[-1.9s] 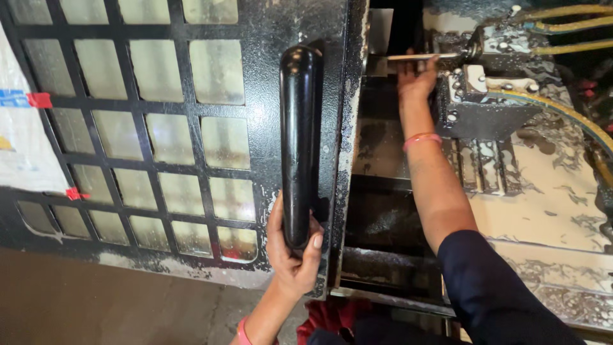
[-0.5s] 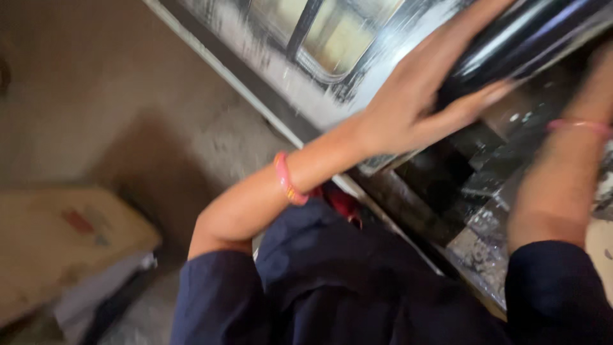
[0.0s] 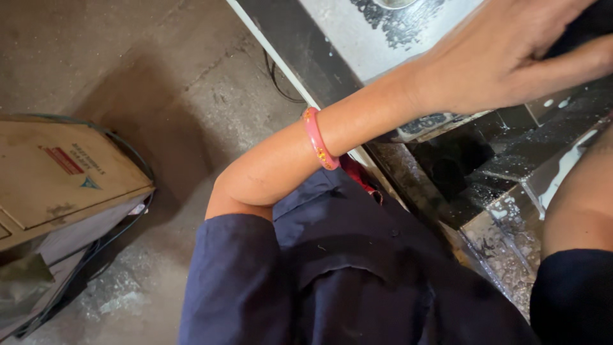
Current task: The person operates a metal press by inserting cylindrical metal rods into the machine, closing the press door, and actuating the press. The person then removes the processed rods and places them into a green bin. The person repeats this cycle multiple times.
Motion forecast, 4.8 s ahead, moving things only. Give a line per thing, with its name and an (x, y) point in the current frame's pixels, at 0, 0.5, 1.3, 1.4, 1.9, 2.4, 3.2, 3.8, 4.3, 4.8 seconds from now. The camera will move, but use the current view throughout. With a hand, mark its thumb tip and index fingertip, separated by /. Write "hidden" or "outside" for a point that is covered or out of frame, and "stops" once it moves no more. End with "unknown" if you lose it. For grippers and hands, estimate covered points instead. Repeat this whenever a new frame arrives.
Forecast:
black sliding machine door with grid window: (393, 58) outside outside outside outside outside outside (568, 23) (520, 115) (486, 179)
steel rod: hidden hidden outside outside outside outside outside outside outside (424, 325)
left hand: (582, 56)/outside (577, 63)/outside (462, 43)/outside (456, 49)/outside (487, 24)/outside outside outside outside unknown

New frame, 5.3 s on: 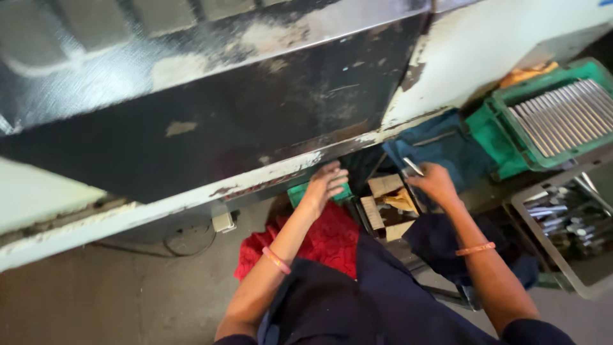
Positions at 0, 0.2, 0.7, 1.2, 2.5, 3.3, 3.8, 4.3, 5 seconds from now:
steel rod: (417, 170) (354, 166) (269, 171) (272, 177) (457, 216) (598, 108) (594, 116) hidden hidden
slotted metal gauge plate: hidden hidden (252, 181) (259, 185) (429, 187) (435, 175) (449, 177) stops
left hand: (338, 167)/(341, 158) (318, 161)/(340, 166) (233, 167)/(257, 152) (244, 168)/(255, 151) (425, 181)/(420, 188) (438, 179)/(435, 158) (428, 199)/(444, 179) (407, 213)/(419, 198) (352, 215)/(357, 197)
right hand: (403, 179)/(411, 172) (349, 181)/(352, 169) (276, 175)/(271, 176) (282, 183)/(272, 175) (460, 204)/(448, 204) (598, 117)/(598, 100) (594, 125)/(585, 107) (583, 224)/(580, 204) (588, 265)/(571, 224)

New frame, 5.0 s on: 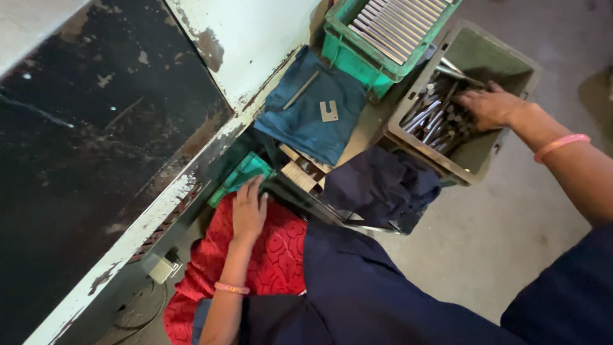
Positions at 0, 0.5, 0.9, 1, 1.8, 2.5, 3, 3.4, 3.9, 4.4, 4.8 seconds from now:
bunch of steel rods: hidden hidden hidden hidden hidden (475, 69) (349, 137) (302, 168) (311, 177) (287, 181) (285, 181)
left hand: (266, 195)/(261, 175) (274, 196)/(270, 176) (278, 197)/(272, 179) (278, 196)/(273, 178) (270, 189)/(268, 177) (260, 178)/(270, 168) (353, 165)/(343, 143) (323, 179)/(318, 173) (312, 175)/(321, 177) (293, 174)/(304, 176) (300, 173)/(301, 176)
right hand: (473, 125)/(449, 95) (477, 120)/(445, 99) (477, 120)/(453, 94) (479, 118)/(454, 94) (463, 116)/(445, 91) (460, 80)/(469, 62) (347, 124)/(350, 102) (292, 153)/(284, 137) (317, 152)/(310, 149) (317, 150)/(313, 145) (311, 151)/(309, 142)

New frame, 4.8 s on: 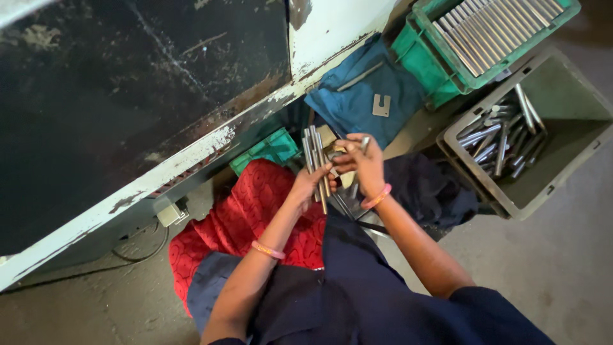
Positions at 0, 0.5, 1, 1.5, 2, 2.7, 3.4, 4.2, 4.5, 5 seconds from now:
slotted metal gauge plate: (381, 105) (381, 113) (387, 135) (387, 135) (392, 126) stops
bunch of steel rods: (316, 165) (360, 95) (375, 99) (370, 87) (367, 93) stops
steel rod: (365, 145) (378, 128) (382, 149) (386, 145) (352, 142) (326, 161) (316, 157) hidden hidden hidden
bunch of steel rods: hidden hidden hidden hidden hidden hidden (509, 129) (333, 170) (327, 178) (332, 184)
left hand: (331, 162)/(331, 165) (369, 109)/(365, 102) (370, 101)/(368, 90) (368, 101)/(360, 74) (348, 142)/(355, 155) (335, 157)/(340, 167) (323, 152)/(332, 160) (348, 157)/(349, 151) (334, 156)/(341, 151) (339, 168)/(351, 160)
right hand: (349, 144)/(349, 134) (372, 125)/(386, 103) (377, 149)/(388, 135) (379, 143)/(393, 128) (372, 136)/(380, 113) (497, 122)/(518, 124) (493, 142)/(511, 138) (355, 200)/(351, 176) (480, 124)/(483, 104) (495, 116)/(503, 101)

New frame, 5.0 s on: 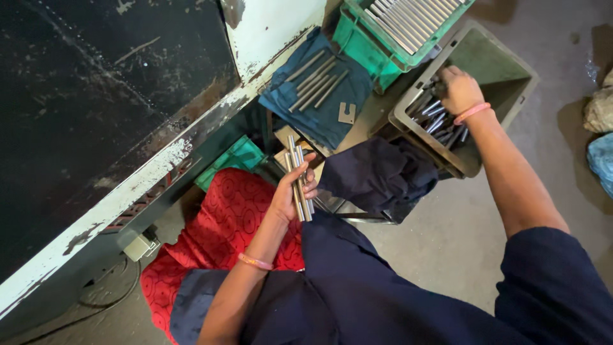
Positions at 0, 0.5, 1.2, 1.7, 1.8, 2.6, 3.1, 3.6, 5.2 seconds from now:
bunch of steel rods: (300, 180) (293, 178) (313, 177) (300, 165) (301, 162) (314, 179) (330, 148) (326, 166) (331, 89)
left hand: (304, 163)/(314, 153) (300, 161)/(306, 153) (320, 166)/(327, 158) (314, 155)/(314, 153) (315, 155)/(314, 152) (283, 138)/(302, 127) (277, 143)/(293, 126) (261, 148)/(291, 132) (257, 156)/(264, 147)
right hand: (435, 91)/(439, 76) (480, 69)/(481, 61) (334, 136)/(332, 128) (314, 182)/(305, 180) (310, 194)/(305, 188) (322, 208)/(323, 200) (318, 167)/(321, 167) (296, 171)/(301, 164) (323, 100)/(326, 105)

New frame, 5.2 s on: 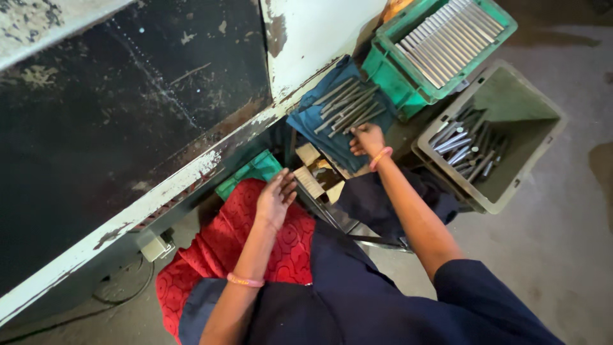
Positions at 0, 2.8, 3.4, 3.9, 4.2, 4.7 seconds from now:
left hand: (280, 173)/(287, 165) outside outside unknown
right hand: (348, 124)/(350, 129) (446, 19)/(458, 17) (418, 44)/(415, 46) (406, 46)/(399, 56) outside (387, 59)/(420, 24)

